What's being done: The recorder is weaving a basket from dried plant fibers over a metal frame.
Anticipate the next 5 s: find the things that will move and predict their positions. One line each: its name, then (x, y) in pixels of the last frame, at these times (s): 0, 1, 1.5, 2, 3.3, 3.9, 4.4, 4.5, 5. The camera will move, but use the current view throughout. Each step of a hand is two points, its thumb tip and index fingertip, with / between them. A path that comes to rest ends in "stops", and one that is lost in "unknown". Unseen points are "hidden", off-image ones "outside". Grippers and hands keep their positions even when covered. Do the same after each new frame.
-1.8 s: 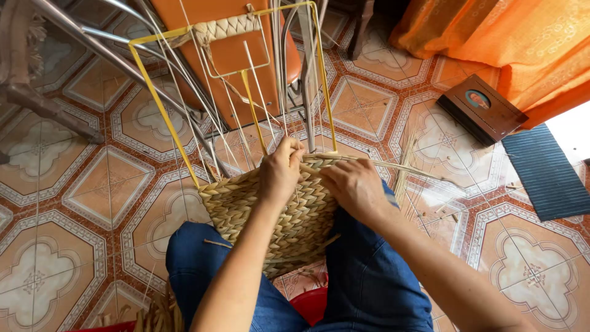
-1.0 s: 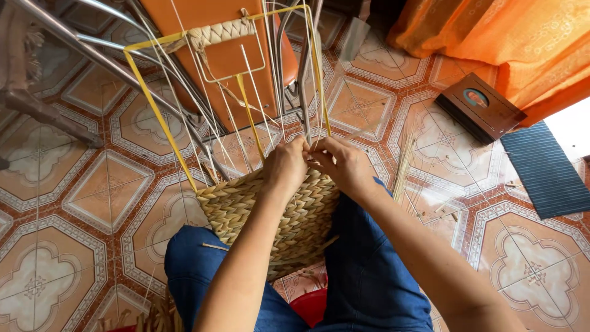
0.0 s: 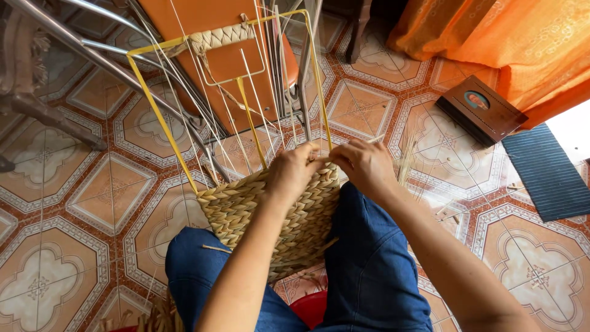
partly woven basket on yellow metal frame: (254, 189) (256, 188) (260, 188) (264, 186) (266, 184) (265, 184) (266, 184) (266, 184) (264, 191)
pale dried fiber strand: (313, 83) (334, 148) (335, 165) (336, 72) (311, 88) (304, 96) (286, 101) (296, 115) (270, 224)
left hand: (323, 159)/(319, 149) (323, 148)/(323, 143) (310, 149)/(306, 133) (328, 147)/(322, 144) (330, 142)/(326, 144) (318, 145)/(318, 140) (321, 135)/(313, 137) (320, 139)/(312, 145) (300, 195)/(306, 194)
right hand: (331, 161)/(335, 156) (339, 148)/(348, 141) (348, 155)/(352, 152) (329, 146)/(319, 136) (344, 145)/(344, 134) (330, 144)/(328, 138) (328, 150)/(321, 143) (328, 153)/(322, 144) (330, 159)/(320, 145)

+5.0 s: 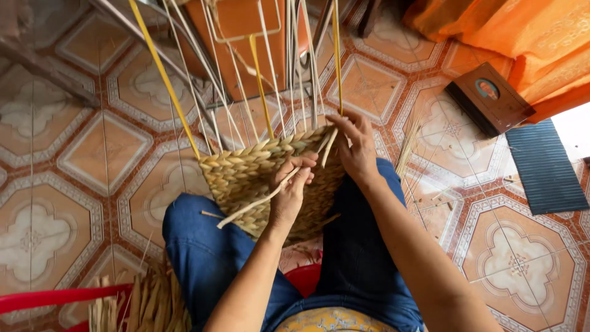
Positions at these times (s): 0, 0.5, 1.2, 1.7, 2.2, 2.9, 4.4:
partly woven basket on yellow metal frame: (269, 159) (268, 157) (266, 168) (289, 224) (289, 165) (287, 152) (292, 155)
pale dried fiber strand: (274, 192) (278, 180) (290, 196) (342, 233) (319, 200) (320, 173) (325, 171)
left hand: (306, 165)/(312, 165) (282, 176)/(285, 162) (327, 274)/(324, 275) unknown
right hand: (339, 130)/(330, 116) (336, 128)/(333, 121) (337, 129)/(329, 124) (363, 185)/(364, 175) (364, 131)/(359, 115) (355, 110)/(357, 105) (350, 110)/(356, 106)

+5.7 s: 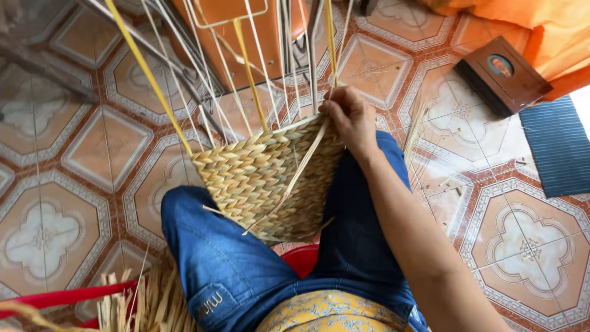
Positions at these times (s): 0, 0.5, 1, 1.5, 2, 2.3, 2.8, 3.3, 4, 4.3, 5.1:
partly woven basket on yellow metal frame: (267, 149) (261, 147) (262, 145) (270, 146) (269, 152) (260, 147) (282, 153) (264, 148) (263, 153) (267, 152) (259, 153)
pale dried fiber strand: (295, 178) (309, 160) (310, 162) (306, 119) (285, 51) (322, 111) (320, 200) (333, 201) (338, 207) (271, 159) (309, 78)
long greenish dried fiber strand: hidden (219, 167) (226, 158) (218, 170) (218, 174) (224, 173) (221, 209) (245, 177) (235, 177) (228, 181) (233, 178)
right hand: (327, 102)/(330, 98) (336, 114)/(340, 111) (330, 113)/(333, 109) (330, 96)/(329, 92) (319, 105)/(320, 101) (332, 111)/(328, 109) (337, 105)/(333, 95) (334, 114)/(338, 112) (327, 104)/(330, 102) (334, 100)/(331, 95) (319, 112)/(321, 108)

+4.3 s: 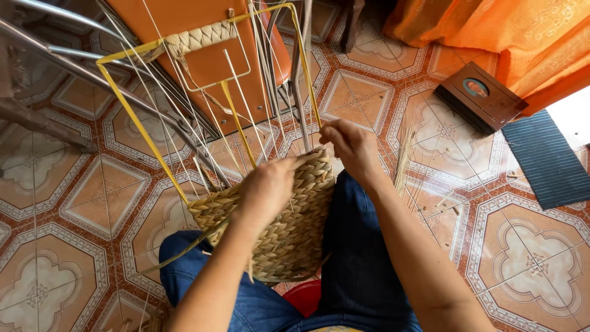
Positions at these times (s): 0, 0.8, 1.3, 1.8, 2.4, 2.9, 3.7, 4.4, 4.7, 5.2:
pale dried fiber strand: (263, 198) (294, 117) (261, 165) (236, 188) (249, 178) (240, 142) (229, 189) (248, 137) (256, 113) (257, 163)
long greenish dried fiber strand: (221, 224) (226, 220) (229, 235) (221, 224) (211, 205) (200, 153) (206, 228) (192, 232) (216, 230) (214, 238)
left hand: (292, 172)/(296, 157) (295, 154)/(285, 134) (287, 165)/(281, 158) (280, 174)/(279, 165) (293, 168)/(288, 161) (289, 139)/(293, 141) (271, 166)/(266, 162) (270, 159)/(261, 157) (274, 161)/(267, 149) (265, 165)/(262, 157)
right hand: (320, 137)/(317, 132) (307, 147)/(308, 143) (303, 151)/(299, 147) (308, 144)/(306, 136) (294, 162)/(292, 153) (302, 152)/(302, 143) (290, 156)/(290, 151) (281, 160)/(278, 150) (285, 154)/(286, 146) (282, 156)/(278, 152)

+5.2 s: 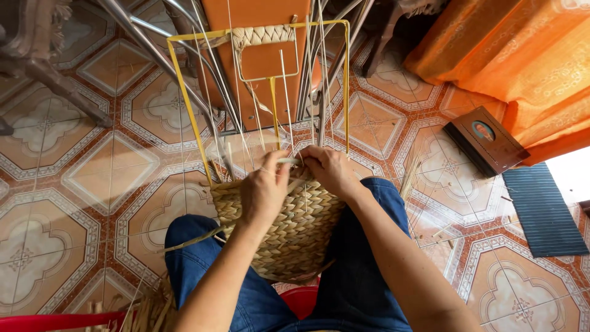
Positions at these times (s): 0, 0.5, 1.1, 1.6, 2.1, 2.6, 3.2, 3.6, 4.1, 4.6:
partly woven basket on yellow metal frame: (286, 194) (282, 192) (276, 186) (282, 187) (283, 187) (282, 187) (284, 192) (284, 194) (280, 185) (279, 189)
pale dried fiber strand: (281, 161) (261, 141) (253, 179) (251, 176) hidden hidden (231, 184) (234, 183) (237, 180) (241, 178)
long greenish dried fiber strand: (230, 226) (231, 222) (225, 230) (220, 230) (243, 179) (211, 78) (207, 214) (203, 216) (210, 214) (218, 224)
left hand: (289, 164)/(287, 156) (301, 170)/(299, 164) (299, 181)/(294, 166) (304, 186)/(297, 164) (290, 161)/(278, 157) (287, 137)/(289, 141) (276, 179)/(277, 170) (285, 173)/(274, 169) (273, 140)/(264, 116) (237, 176)/(242, 171)
right hand: (306, 159)/(302, 155) (309, 158)/(304, 151) (305, 162)/(301, 156) (306, 156)/(306, 148) (293, 166)/(293, 158) (303, 156)/(302, 153) (303, 159)/(296, 151) (285, 167)/(286, 160) (285, 148)/(286, 146) (296, 169)/(288, 154)

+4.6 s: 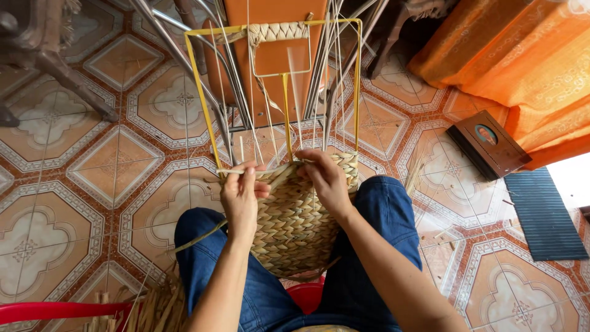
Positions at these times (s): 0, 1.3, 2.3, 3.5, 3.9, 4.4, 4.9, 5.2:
pale dried fiber strand: (254, 172) (257, 174) (257, 171) (244, 163) (243, 158) (245, 158) (242, 162) hidden
long greenish dried fiber strand: (230, 217) (237, 217) (238, 213) (223, 226) (229, 224) (219, 236) (209, 214) (176, 229)
long tan dried fiber strand: hidden hidden (24, 308) (219, 208) (212, 205) (215, 208) (186, 244) (160, 127)
left hand: (250, 170)/(255, 166) (152, 320)/(146, 318) (52, 318)/(40, 303) (286, 162)/(280, 161) (284, 158)/(276, 152) (286, 160)/(285, 158) (271, 183)/(268, 166) (268, 160)/(258, 153)
right hand: (308, 166)/(301, 151) (312, 177)/(307, 162) (314, 175)/(307, 163) (298, 155)/(299, 148) (298, 153)/(301, 145) (302, 152)/(300, 145) (298, 156)/(294, 144) (282, 166)/(282, 156)

